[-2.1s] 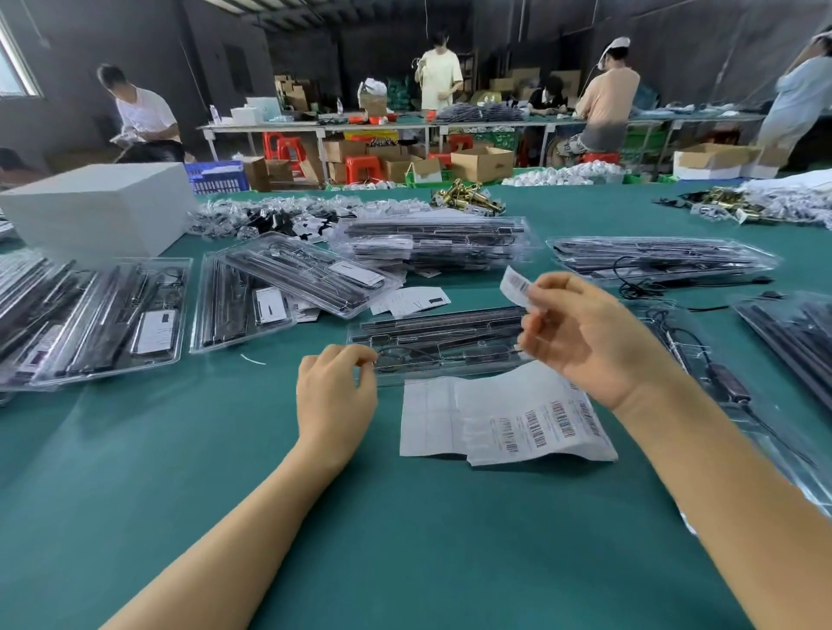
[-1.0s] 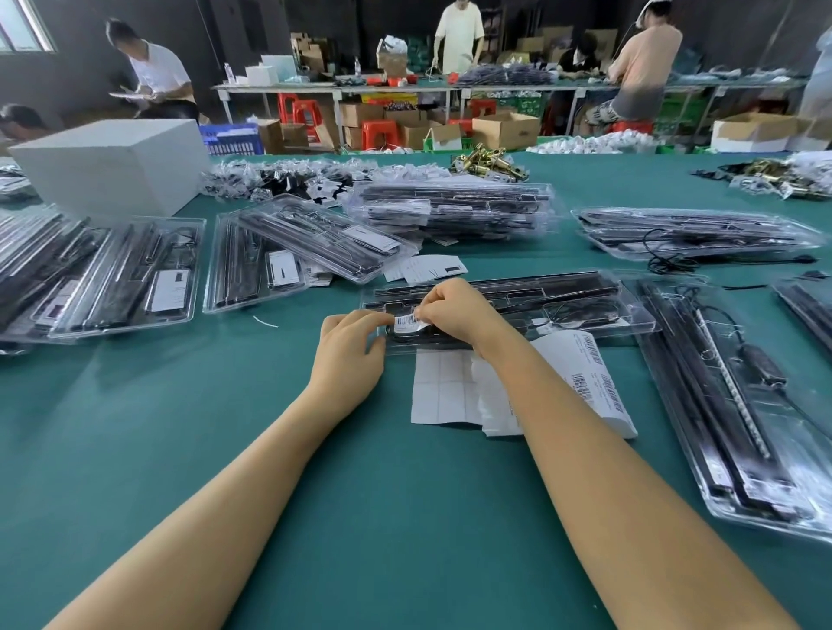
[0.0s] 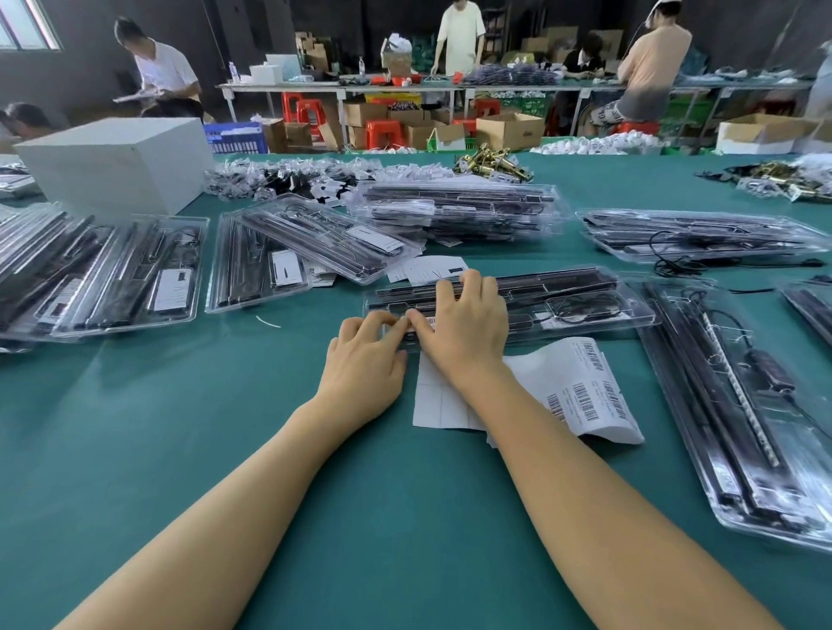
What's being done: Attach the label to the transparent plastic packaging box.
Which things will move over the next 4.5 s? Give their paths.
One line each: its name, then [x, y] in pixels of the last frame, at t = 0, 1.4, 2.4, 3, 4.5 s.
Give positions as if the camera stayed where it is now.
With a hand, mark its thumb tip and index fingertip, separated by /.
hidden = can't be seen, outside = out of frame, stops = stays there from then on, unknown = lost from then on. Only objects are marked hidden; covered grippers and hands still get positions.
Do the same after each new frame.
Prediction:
clear plastic packaging box with black rods: [510, 307] [513, 302] [486, 201] [601, 224] [472, 188]
left hand: [401, 346]/[405, 312] [376, 337]/[391, 310] [367, 211]/[375, 184] [526, 257]/[530, 274] [433, 215]/[433, 212]
right hand: [414, 306]/[446, 289] [520, 334]/[483, 287] [531, 228]/[529, 218] [602, 246]/[593, 247] [555, 288]/[537, 286]

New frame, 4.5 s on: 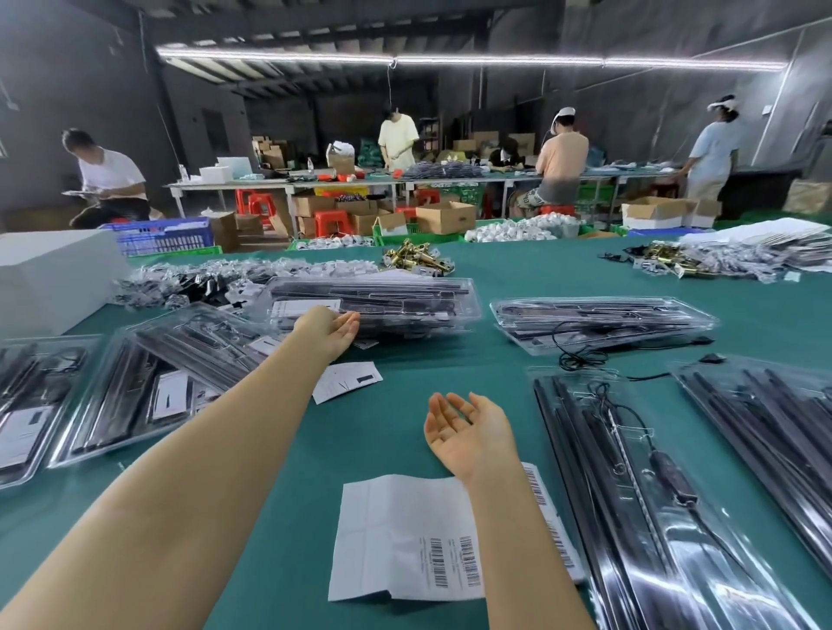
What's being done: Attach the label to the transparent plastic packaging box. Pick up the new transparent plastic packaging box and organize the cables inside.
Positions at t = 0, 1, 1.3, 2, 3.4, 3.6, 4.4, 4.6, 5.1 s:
clear plastic packaging box with black rods: [643, 500] [643, 500] [636, 506] [626, 519] [468, 133] [463, 205] [533, 415] [514, 423] [514, 438]
black USB cable: [722, 548] [722, 548] hidden hidden [487, 428] [433, 472] [384, 490] [403, 509] [400, 534]
left hand: [337, 324]/[340, 318] [421, 522]/[431, 482] [408, 501]/[429, 483] [410, 509]/[425, 474] [403, 496]/[426, 485] [364, 453]/[419, 480] [399, 477]/[397, 523] [406, 495]/[408, 527] [409, 499]/[416, 560]
right hand: [459, 396]/[441, 396] [440, 347]/[432, 348] [569, 396]/[601, 395] [600, 411]/[608, 429] [538, 170]/[553, 157] [517, 224]/[518, 213] [552, 416]/[548, 418] [543, 437]/[545, 436] outside

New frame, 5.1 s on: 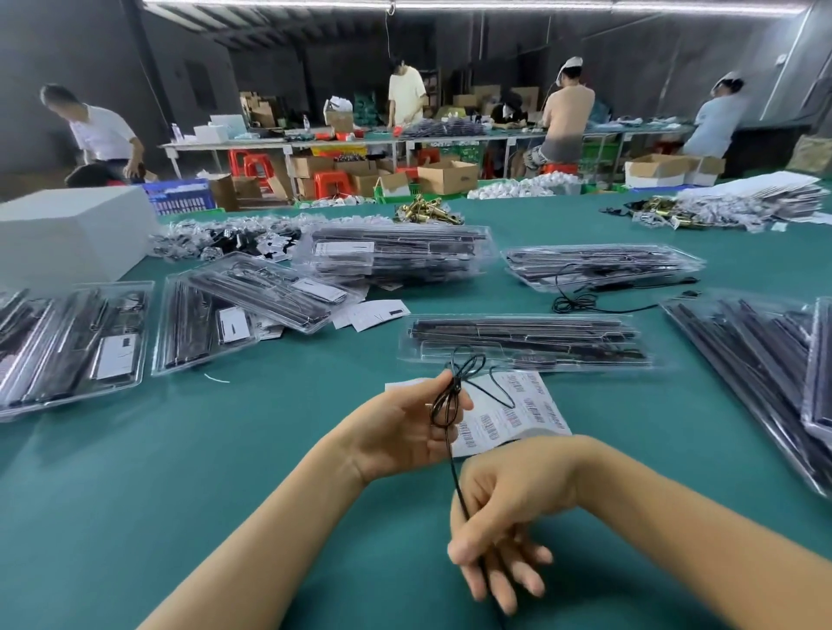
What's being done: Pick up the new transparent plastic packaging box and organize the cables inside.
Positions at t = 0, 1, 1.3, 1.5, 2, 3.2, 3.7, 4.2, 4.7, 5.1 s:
black USB cable: [454, 390] [489, 331] [477, 333] [433, 331] [414, 336] [406, 370] [417, 376] [426, 378] [426, 358] [421, 349]
left hand: [456, 372]/[465, 406] [407, 374]/[420, 384] [377, 375]/[376, 382] [337, 373]/[329, 388] [340, 360]/[354, 366] [386, 362]/[384, 366] [403, 363]/[396, 369] [390, 350]/[399, 351] [403, 357]/[412, 355] [413, 363]/[417, 380]
right hand: [442, 533]/[467, 576] [497, 327]/[489, 347] [511, 349]/[526, 304] [462, 359]/[469, 321] [395, 363]/[412, 319] [421, 368]/[426, 379] [438, 375]/[426, 379] [418, 364]/[405, 372] [427, 339]/[417, 335] [422, 340]/[411, 333]

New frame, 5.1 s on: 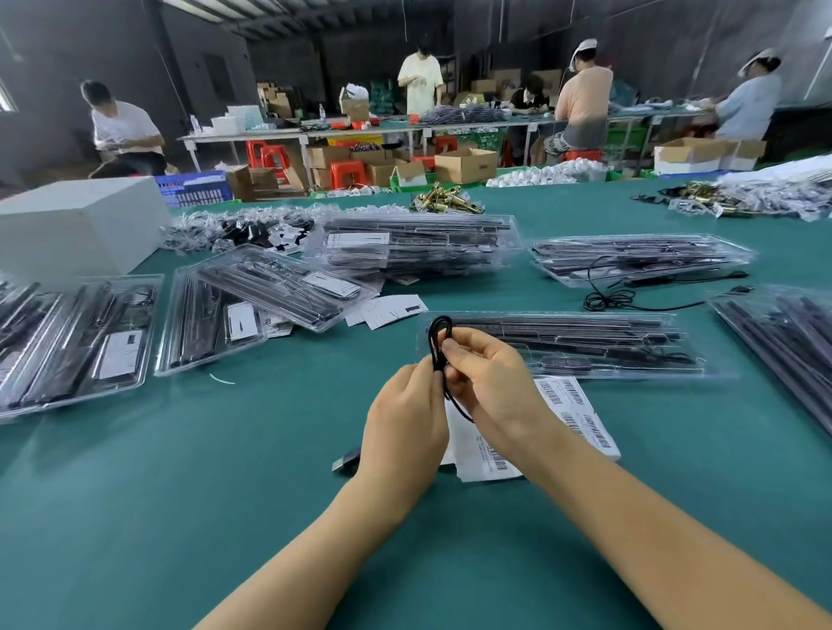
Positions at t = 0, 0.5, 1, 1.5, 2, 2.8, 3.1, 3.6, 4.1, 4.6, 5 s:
black USB cable: [441, 353] [432, 342] [440, 341] [482, 345] [475, 346] [455, 366] [457, 364] [450, 369] [447, 360] [460, 359] [483, 345]
left hand: [431, 370]/[436, 388] [417, 377]/[422, 393] [412, 391]/[420, 399] [440, 381]/[447, 358] [418, 369]/[429, 373] [432, 376]/[431, 354] [439, 367]/[415, 353] [429, 372]/[447, 350] [442, 377]/[454, 372] [458, 388]/[448, 388] [448, 363]/[455, 359]
right hand: [442, 343]/[430, 335] [422, 351]/[415, 334] [426, 345]/[421, 340] [488, 318]/[476, 322] [480, 322]/[467, 323] [450, 344]/[437, 347] [455, 342]/[442, 348] [448, 350]/[437, 355] [439, 356]/[428, 368] [438, 357]/[437, 374] [480, 321]/[470, 335]

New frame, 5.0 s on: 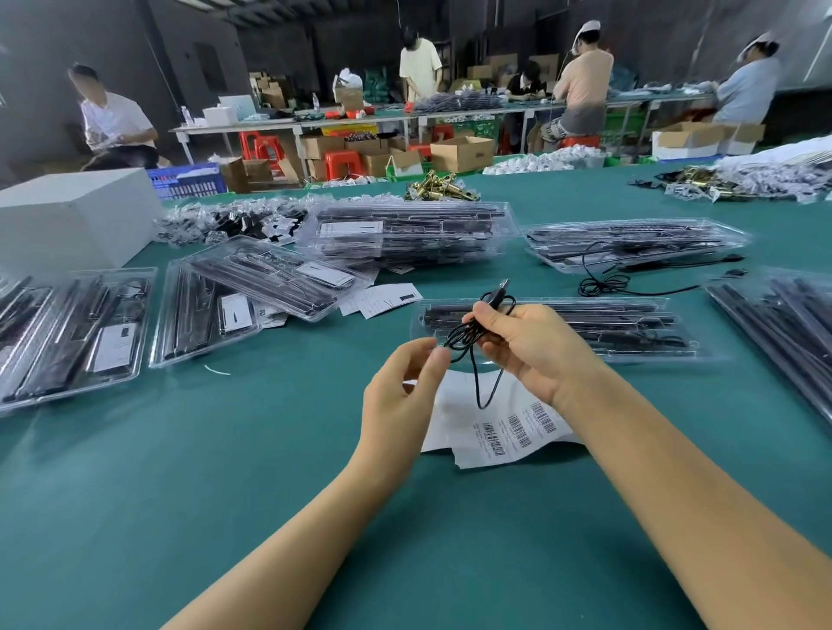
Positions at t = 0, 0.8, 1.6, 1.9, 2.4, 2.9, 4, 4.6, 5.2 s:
black USB cable: [476, 331] [440, 351] [388, 336] [406, 345] [439, 364] [457, 377] [485, 358] [495, 350] [492, 324]
left hand: [440, 349]/[447, 345] [431, 346]/[456, 369] [385, 329]/[401, 330] [404, 339]/[419, 342] [425, 364]/[434, 383] [450, 378]/[461, 386] [464, 350]/[478, 364] [482, 335]/[494, 323] [479, 314]/[494, 332]
right hand: [473, 306]/[463, 321] [426, 323]/[419, 337] [423, 378]/[424, 381] [438, 391]/[433, 390] [467, 381]/[478, 365] [475, 376]/[464, 355] [523, 351]/[512, 344] [488, 362]/[490, 353] [491, 340]/[490, 336]

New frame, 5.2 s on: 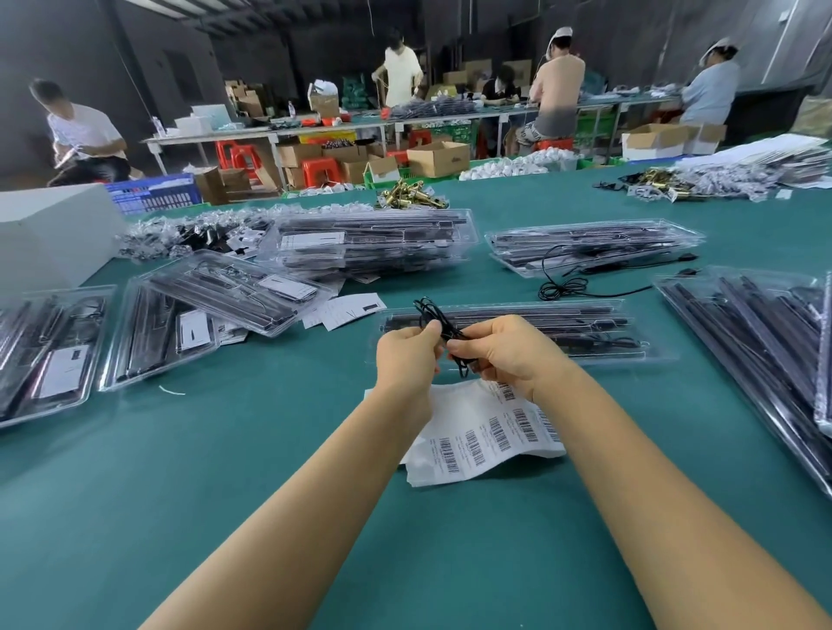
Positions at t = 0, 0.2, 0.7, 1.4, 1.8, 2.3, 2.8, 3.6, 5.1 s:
black USB cable: [446, 334] [440, 336] [423, 337] [440, 351] [445, 350] [456, 358] [450, 361] [447, 362] [432, 358]
left hand: [433, 324]/[447, 342] [433, 317]/[440, 326] [425, 336]/[441, 352] [427, 363]/[440, 371] [426, 361]/[443, 338] [405, 377]/[437, 338] [425, 360]/[430, 356] [418, 360]/[440, 334] [398, 353]/[403, 341]
right hand: [446, 349]/[446, 345] [433, 348]/[440, 358] [435, 360]/[436, 368] [444, 357]/[443, 344] [458, 342]/[454, 339] [453, 331]/[456, 336] [453, 330]/[457, 336] [452, 333]/[454, 338] [451, 337]/[454, 341]

